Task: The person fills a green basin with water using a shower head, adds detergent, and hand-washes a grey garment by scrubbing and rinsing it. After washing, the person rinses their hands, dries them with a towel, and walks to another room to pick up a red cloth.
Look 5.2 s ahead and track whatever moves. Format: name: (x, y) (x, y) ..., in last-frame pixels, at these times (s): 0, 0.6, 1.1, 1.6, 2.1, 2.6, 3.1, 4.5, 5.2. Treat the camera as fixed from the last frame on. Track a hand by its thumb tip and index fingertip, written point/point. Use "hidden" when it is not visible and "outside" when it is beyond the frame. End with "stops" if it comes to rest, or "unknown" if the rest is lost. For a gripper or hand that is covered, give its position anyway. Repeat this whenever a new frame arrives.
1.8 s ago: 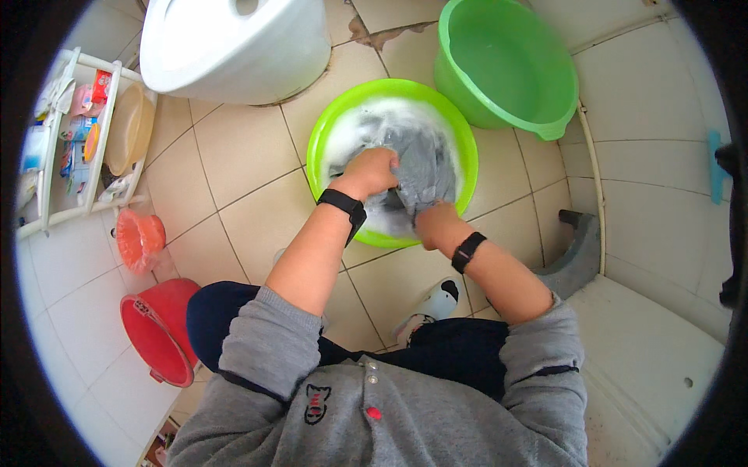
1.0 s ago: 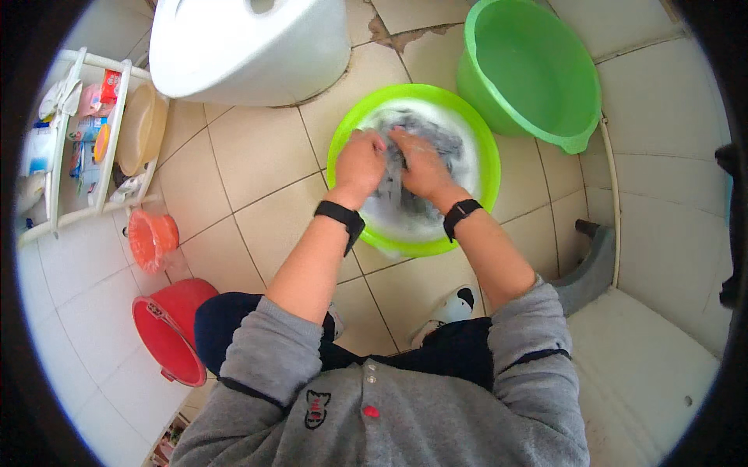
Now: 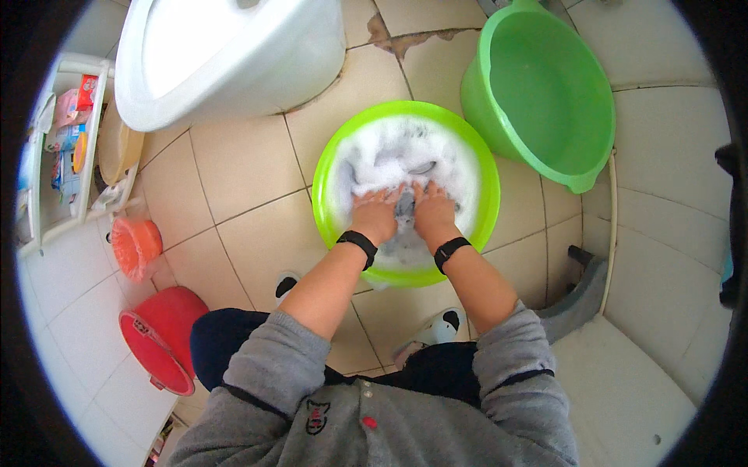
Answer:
grey garment: (406, 196) (424, 197) (450, 191) (415, 176) (413, 176) (413, 177) (411, 186) (422, 184) (421, 176)
left hand: (394, 224)/(398, 186) (418, 219)/(405, 164) (411, 201)/(408, 175) (363, 162)/(364, 143) (381, 222)/(398, 175) (388, 211)/(395, 181) (418, 240)/(423, 224) (407, 201)/(412, 188) (395, 220)/(403, 183)
right hand: (421, 214)/(418, 182) (443, 197)/(434, 177) (506, 212)/(493, 179) (470, 183)/(469, 156) (426, 230)/(422, 181) (420, 231)/(423, 187) (412, 197)/(428, 179) (436, 205)/(444, 167) (417, 224)/(416, 181)

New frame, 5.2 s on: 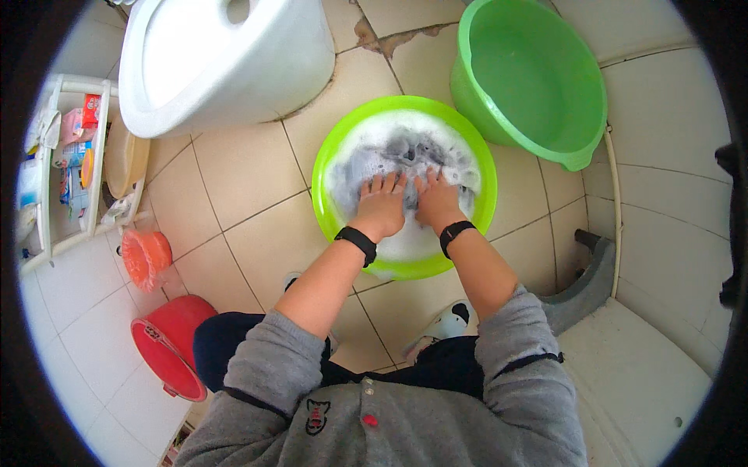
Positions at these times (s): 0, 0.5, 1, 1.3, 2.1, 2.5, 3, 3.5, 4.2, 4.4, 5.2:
grey garment: (418, 169) (408, 177) (419, 178) (423, 181) (413, 185) (400, 181) (441, 182) (422, 200) (446, 190) (516, 215) (424, 191)
pale blue-grey garment: (372, 169) (365, 164) (367, 187) stops
left hand: (396, 214)/(400, 177) (373, 187)/(375, 173) (396, 170)/(396, 179) (401, 217)/(388, 197) (360, 170)/(358, 175) (353, 138)/(367, 136) (350, 88)/(403, 102) (411, 146)/(398, 153) (422, 164)/(408, 153) (490, 153)/(464, 121) (411, 194)/(416, 157)
right hand: (419, 217)/(415, 175) (418, 170)/(416, 155) (420, 220)/(419, 212) (419, 220)/(417, 203) (472, 133)/(473, 139) (435, 194)/(442, 183) (527, 146)/(546, 162) (460, 175)/(479, 139) (495, 179)/(500, 166) (622, 192)/(619, 160) (434, 167)/(427, 161)

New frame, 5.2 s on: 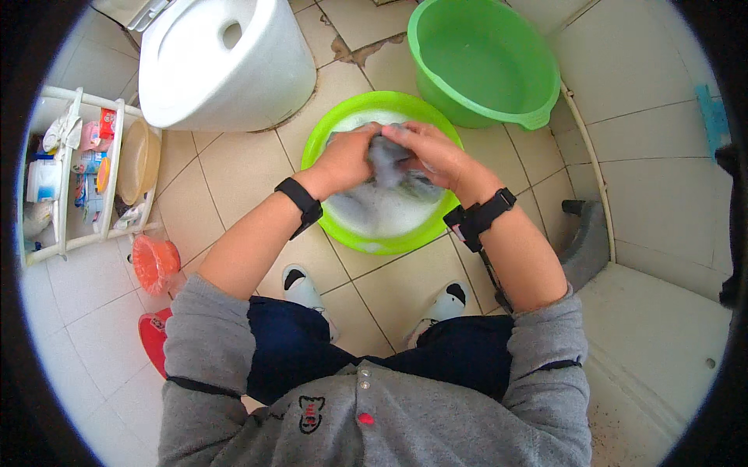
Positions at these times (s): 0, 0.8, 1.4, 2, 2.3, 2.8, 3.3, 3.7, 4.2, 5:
grey garment: (392, 161) (386, 159) (381, 148) (380, 152) (382, 155) (395, 163) (393, 156) (395, 161) (400, 156) (398, 162)
left hand: (381, 165)/(382, 134) (371, 178)/(367, 173) (396, 150)/(392, 149) (370, 145)/(379, 138) (363, 145)/(367, 141) (355, 158)/(347, 151) (355, 168)/(356, 161) (357, 167)/(349, 162) (375, 142)/(376, 134) (367, 149)/(362, 154)
right hand: (394, 136)/(392, 136) (406, 166)/(411, 166) (417, 122)/(414, 125) (404, 172)/(404, 155) (414, 155)/(415, 147) (457, 153)/(457, 142) (383, 192)/(381, 181) (438, 174)/(442, 166) (416, 148)/(410, 148) (434, 150)/(441, 132)

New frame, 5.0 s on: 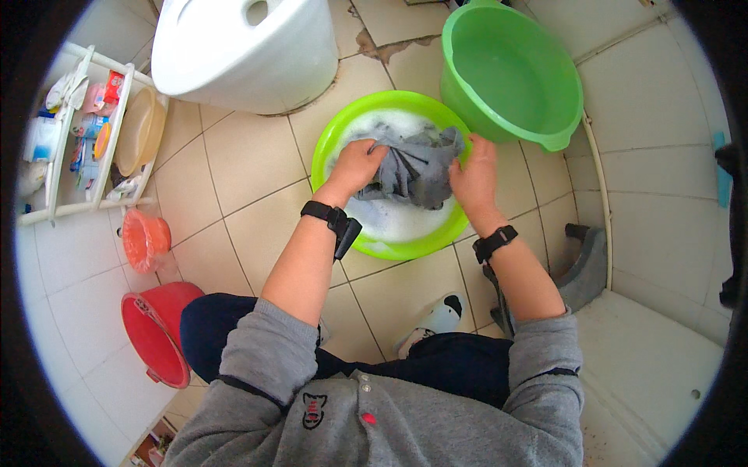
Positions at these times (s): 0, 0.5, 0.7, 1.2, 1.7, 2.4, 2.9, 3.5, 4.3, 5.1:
grey garment: (415, 167) (416, 163) (407, 162) (425, 162) (419, 169) (413, 172) (410, 176) (411, 179) (412, 173) (419, 200)
pale blue-grey garment: (368, 210) (368, 210) (368, 210) (368, 210) (368, 210) (368, 210) (368, 210) (368, 210) (370, 155) (385, 145)
left hand: (385, 149)/(379, 153) (401, 136)/(399, 148) (391, 139)/(381, 136) (414, 173)/(413, 172) (401, 147)/(402, 158) (396, 174)/(402, 164) (392, 178)/(392, 175) (403, 170)/(402, 176) (368, 177)/(353, 164) (368, 121)/(377, 115)
right hand: (453, 159)/(463, 142) (405, 193)/(409, 181) (421, 167)/(422, 170) (450, 132)/(434, 137) (445, 150)/(442, 157) (422, 182)/(423, 170) (429, 188)/(426, 181) (416, 187)/(424, 177) (438, 185)/(436, 167) (405, 181)/(401, 179)

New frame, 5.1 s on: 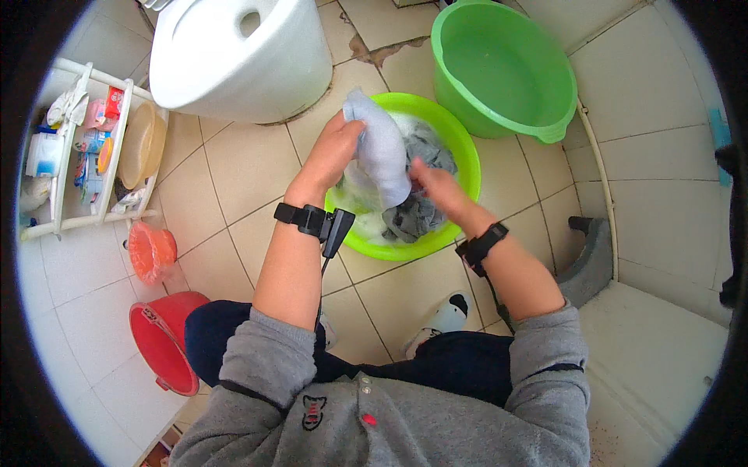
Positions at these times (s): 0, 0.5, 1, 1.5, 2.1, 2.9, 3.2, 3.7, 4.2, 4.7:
grey garment: (421, 193) (421, 193) (421, 193) (421, 193) (425, 167) (422, 166) (425, 161) (428, 167) (412, 170) (424, 164)
pale blue-grey garment: (380, 146) (396, 165) (386, 172) (388, 171) (389, 167) (391, 168) (388, 168) (388, 172) (391, 185) (387, 176)
left hand: (361, 123)/(371, 117) (357, 169)/(347, 146) (374, 192)/(364, 189) (371, 191)/(357, 184) (385, 214)/(402, 160) (388, 213)/(379, 197) (380, 201)/(380, 171) (376, 208)/(376, 199) (380, 206)/(382, 159) (373, 209)/(378, 193)
right hand: (403, 181)/(400, 179) (424, 175)/(443, 143) (416, 204)/(404, 175) (417, 180)/(422, 164) (417, 225)/(415, 170) (414, 217)/(411, 189) (422, 211)/(415, 181) (422, 219)/(418, 208) (418, 196)/(407, 159) (427, 215)/(427, 201)

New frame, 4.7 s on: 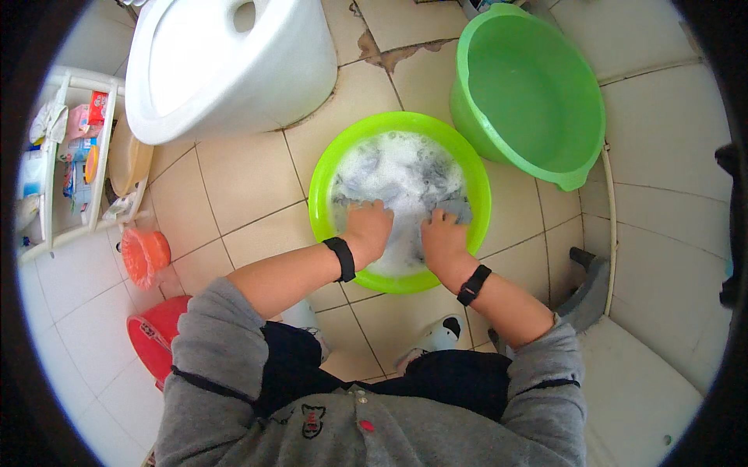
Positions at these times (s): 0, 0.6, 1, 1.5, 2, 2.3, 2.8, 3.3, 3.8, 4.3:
grey garment: (432, 196) (436, 204) (437, 201) (495, 242) stops
pale blue-grey garment: (392, 198) (387, 209) (389, 216) (457, 250) stops
lime green wash basin: (400, 202) (400, 202) (400, 202) (402, 202) (443, 223) (467, 233) (469, 239) stops
left hand: (373, 236)/(380, 218) (377, 260)/(378, 256) (365, 229)/(382, 199) (333, 179)/(330, 174) (385, 211)/(377, 196) (414, 221)/(404, 201) (453, 250)/(467, 233) (479, 249)/(497, 223) (619, 64)/(604, 69) (617, 65)/(617, 78)
right hand: (430, 243)/(431, 227) (424, 259)/(427, 257) (439, 237)/(432, 203) (472, 214)/(473, 206) (511, 238)/(505, 233) (525, 244)/(521, 240) (489, 239)/(491, 232) (523, 247)/(529, 221) unknown

